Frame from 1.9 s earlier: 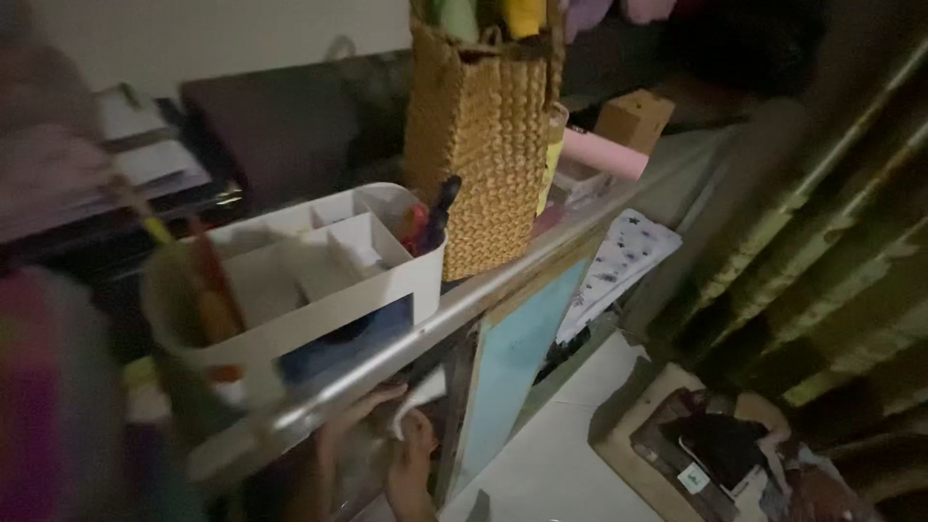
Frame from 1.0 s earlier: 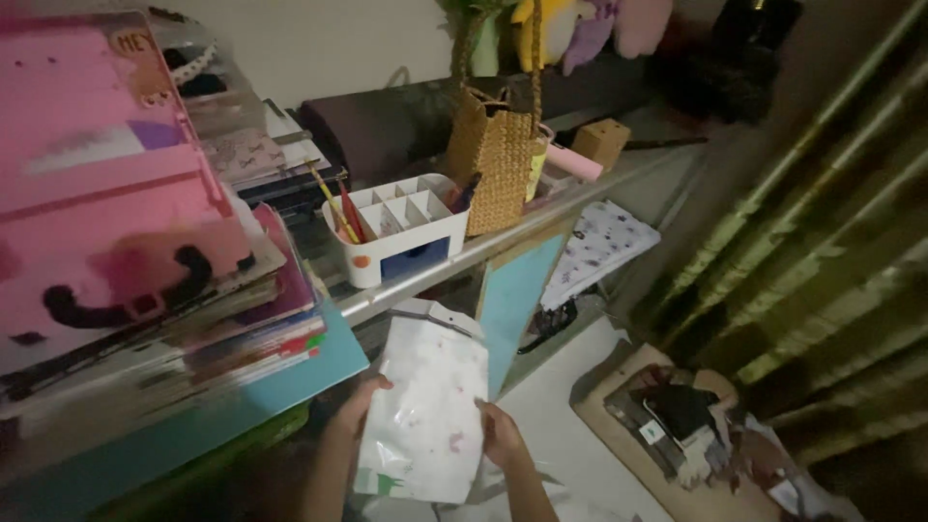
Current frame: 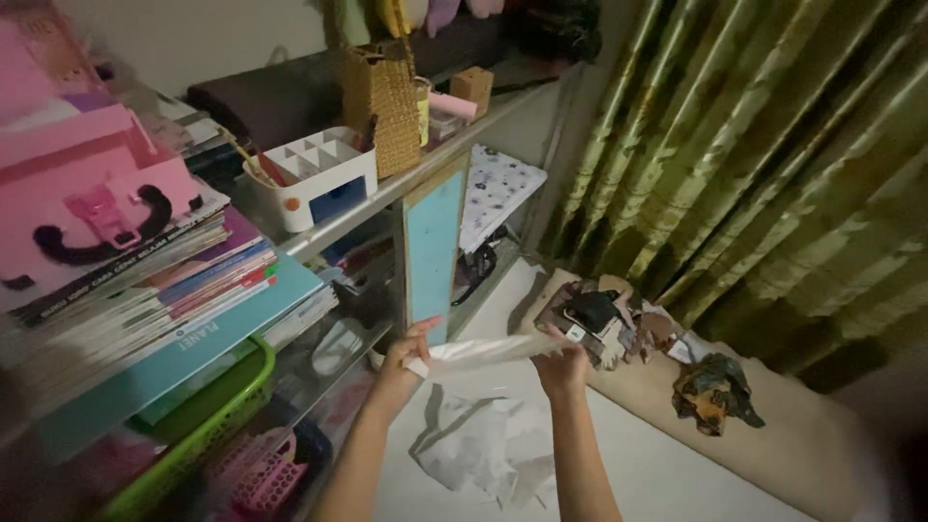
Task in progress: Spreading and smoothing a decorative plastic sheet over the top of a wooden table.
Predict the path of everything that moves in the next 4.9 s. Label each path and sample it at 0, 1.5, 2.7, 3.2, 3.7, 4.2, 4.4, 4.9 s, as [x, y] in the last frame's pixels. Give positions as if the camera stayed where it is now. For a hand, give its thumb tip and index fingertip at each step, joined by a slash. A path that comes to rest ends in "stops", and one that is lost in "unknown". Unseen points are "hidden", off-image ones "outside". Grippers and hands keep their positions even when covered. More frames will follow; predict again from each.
folded white patterned plastic sheet: [486, 352] [547, 402] [647, 435] [617, 387] [633, 380] [618, 384] [617, 395] [593, 415]
clear plastic packaging sleeve: [486, 351] [548, 403] [649, 434] [625, 385] [644, 379] [626, 382] [623, 395] [596, 425]
left hand: [432, 353]/[422, 360] [518, 378]/[526, 376] [631, 381]/[621, 368] [533, 391]/[513, 383] [574, 391]/[554, 362] [570, 379]/[552, 353] [572, 379]/[557, 354] [569, 360]/[563, 355]
right hand: [566, 333]/[545, 323] [596, 381]/[592, 364] [661, 372]/[647, 376] [679, 351]/[666, 352] [706, 363]/[693, 344] [682, 355]/[667, 358] [665, 357]/[684, 336] [615, 401]/[617, 381]

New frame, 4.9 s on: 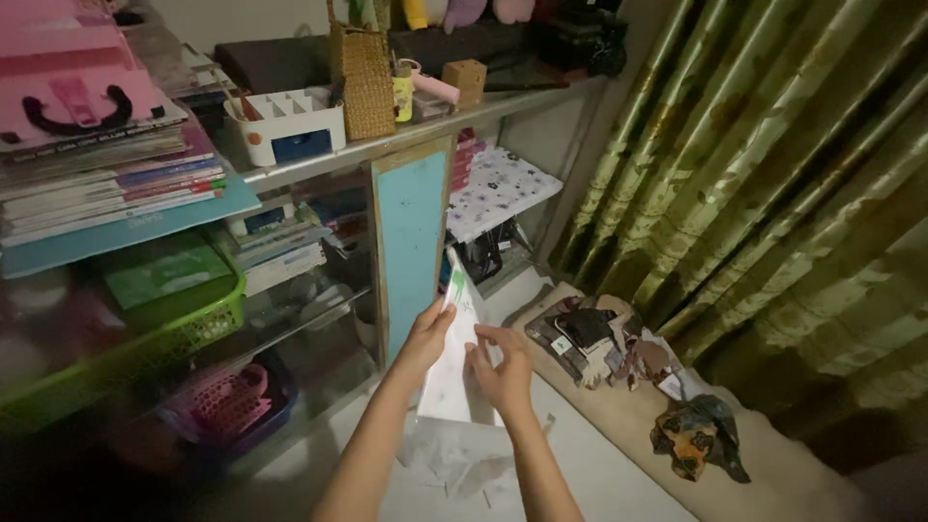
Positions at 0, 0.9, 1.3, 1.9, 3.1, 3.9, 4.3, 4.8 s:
folded white patterned plastic sheet: [457, 360] [468, 377] [484, 355] [488, 396] [368, 366] [359, 361] [363, 364] [369, 363]
clear plastic packaging sleeve: [457, 370] [467, 387] [481, 362] [487, 405] [368, 372] [359, 367] [363, 370] [369, 369]
left hand: [453, 307]/[459, 308] [471, 331]/[473, 320] [497, 358]/[468, 298] [496, 344]/[486, 330] [382, 307]/[383, 315] [381, 310]/[388, 307] [383, 308]/[382, 316] [388, 305]/[391, 317]
right hand: [470, 345]/[478, 328] [469, 350]/[474, 354] [500, 336]/[497, 336] [511, 349]/[517, 339] [375, 310]/[378, 299] [381, 306]/[385, 302] [387, 304]/[390, 304] [390, 305]/[390, 299]

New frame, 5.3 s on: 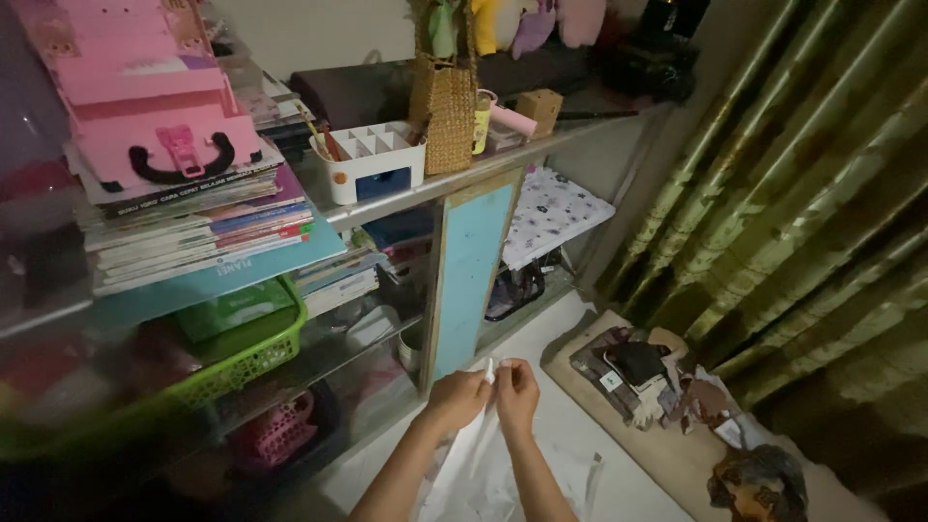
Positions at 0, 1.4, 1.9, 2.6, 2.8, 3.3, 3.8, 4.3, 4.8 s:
left hand: [486, 382]/[479, 393] [491, 370]/[474, 360] [490, 369]/[475, 351] [497, 372]/[481, 356] [494, 374]/[478, 355] [501, 379]/[487, 371] [500, 384]/[484, 377] [486, 378]/[470, 365] [477, 374]/[459, 351]
right hand: [504, 364]/[501, 365] [504, 378]/[514, 370] [508, 382]/[523, 375] [529, 364]/[529, 366] [530, 368]/[530, 367] [531, 371]/[533, 369] [532, 370]/[534, 369] [520, 377]/[530, 373] [532, 372]/[535, 372]

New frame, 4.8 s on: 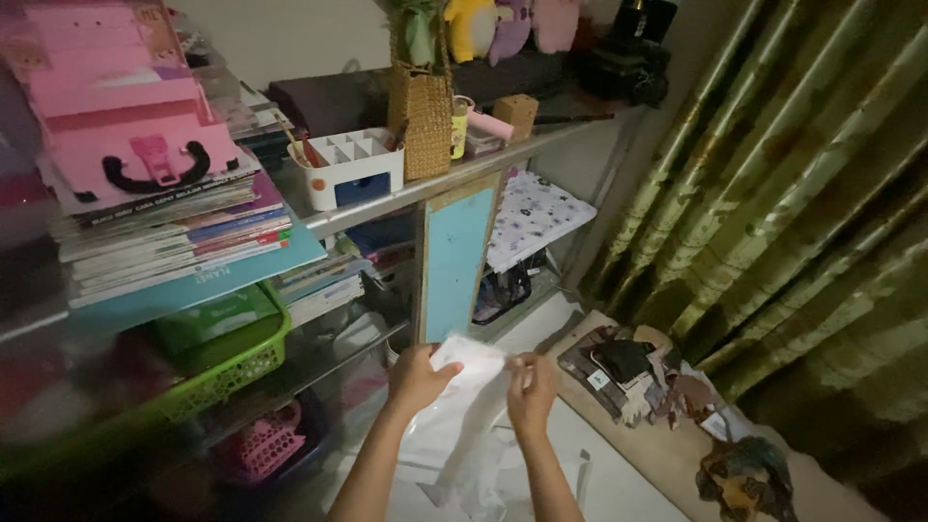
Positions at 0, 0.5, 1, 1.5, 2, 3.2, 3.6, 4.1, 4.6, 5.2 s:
folded white patterned plastic sheet: [457, 413] [449, 408] [451, 407] [428, 408] [487, 425] [491, 391] [510, 367] [524, 380] stops
clear plastic packaging sleeve: [455, 422] [447, 416] [450, 417] [426, 419] [490, 435] [505, 395] [513, 373] [525, 384] stops
left hand: [461, 364]/[444, 342] [443, 356]/[422, 340] [445, 352]/[436, 335] [422, 364]/[414, 348] [442, 371]/[405, 342] [483, 355]/[476, 354] [508, 339]/[501, 337] [523, 365]/[518, 355] stops
right hand: [515, 360]/[518, 360] [520, 359]/[525, 355] [513, 359]/[521, 356] [522, 366]/[523, 363] [519, 381]/[522, 390] [563, 364]/[563, 367] [533, 343]/[533, 346] [514, 344]/[524, 363] [519, 347]/[526, 360] [524, 350]/[529, 363]

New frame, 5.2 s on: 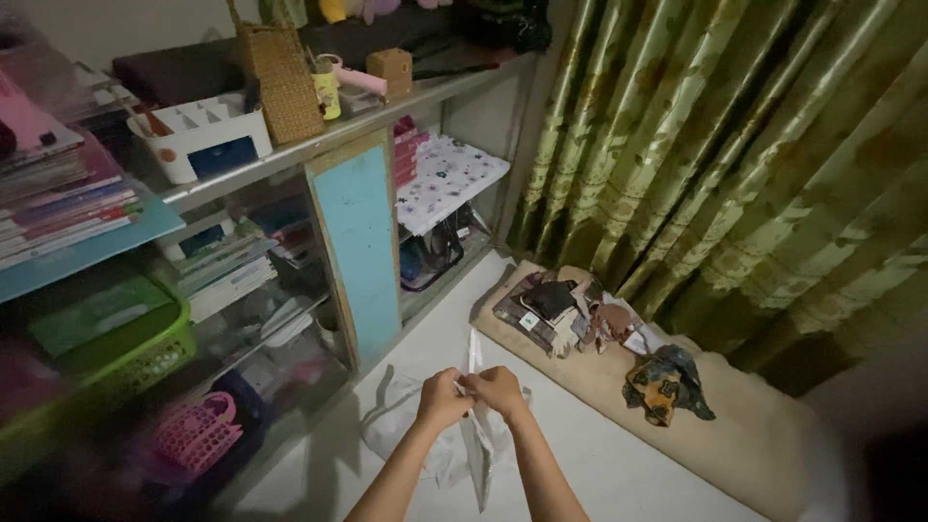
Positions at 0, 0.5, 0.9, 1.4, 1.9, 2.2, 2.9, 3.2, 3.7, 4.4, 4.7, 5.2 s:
folded white patterned plastic sheet: [477, 413] [481, 417] [483, 418] [460, 372] [482, 363] [484, 365] [485, 364] [484, 366] [487, 392] [577, 353] [533, 349] [459, 334]
clear plastic packaging sleeve: [478, 418] [482, 422] [484, 422] [452, 372] [473, 363] [476, 366] [478, 364] [475, 366] [450, 391] [383, 389] [386, 400] hidden
left hand: [473, 395]/[466, 386] [475, 402]/[468, 393] [478, 401]/[471, 392] [428, 370]/[424, 374] [396, 368]/[397, 373] [394, 367]/[399, 378] [394, 369]/[403, 375] [390, 369]/[399, 376] [362, 394]/[369, 402] [342, 417]/[343, 425] [363, 403]/[365, 414] [396, 356]/[402, 359]
right hand: [465, 378]/[473, 391] [469, 382]/[478, 395] [468, 382]/[478, 394] [519, 354]/[512, 346] [552, 352]/[539, 345] [557, 352]/[541, 343] [555, 353]/[541, 342] [556, 349]/[541, 345] [564, 371]/[561, 373] [595, 356]/[585, 359] [569, 352]/[560, 352] [487, 330]/[483, 335]

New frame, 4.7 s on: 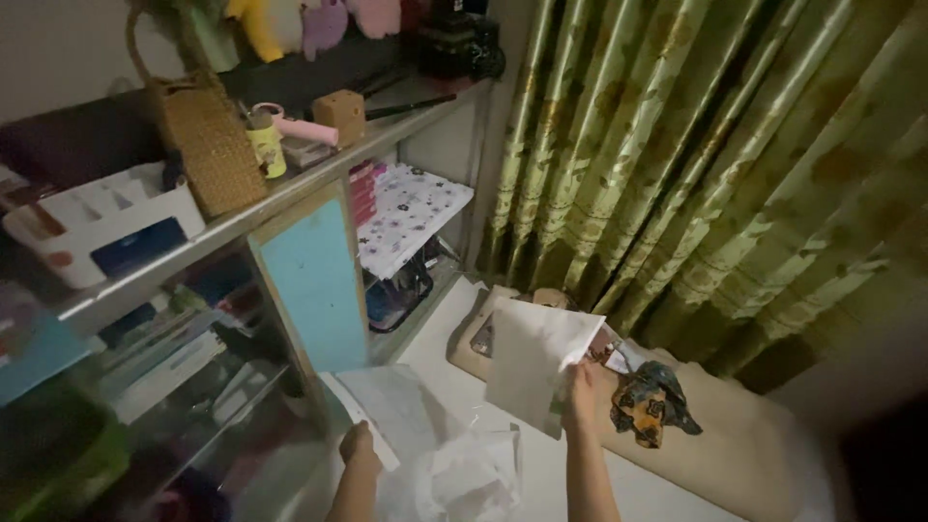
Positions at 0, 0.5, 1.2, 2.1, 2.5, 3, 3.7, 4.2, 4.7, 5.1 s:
folded white patterned plastic sheet: [539, 360] [464, 347] [394, 361] [230, 490] outside outside hidden hidden hidden hidden
left hand: [362, 418]/[364, 428] [396, 370]/[402, 370] [379, 357]/[377, 351] outside outside outside unknown
right hand: [577, 363]/[568, 363] [494, 343]/[489, 348] [389, 362]/[395, 363] [264, 413]/[228, 421] outside outside outside outside outside unknown

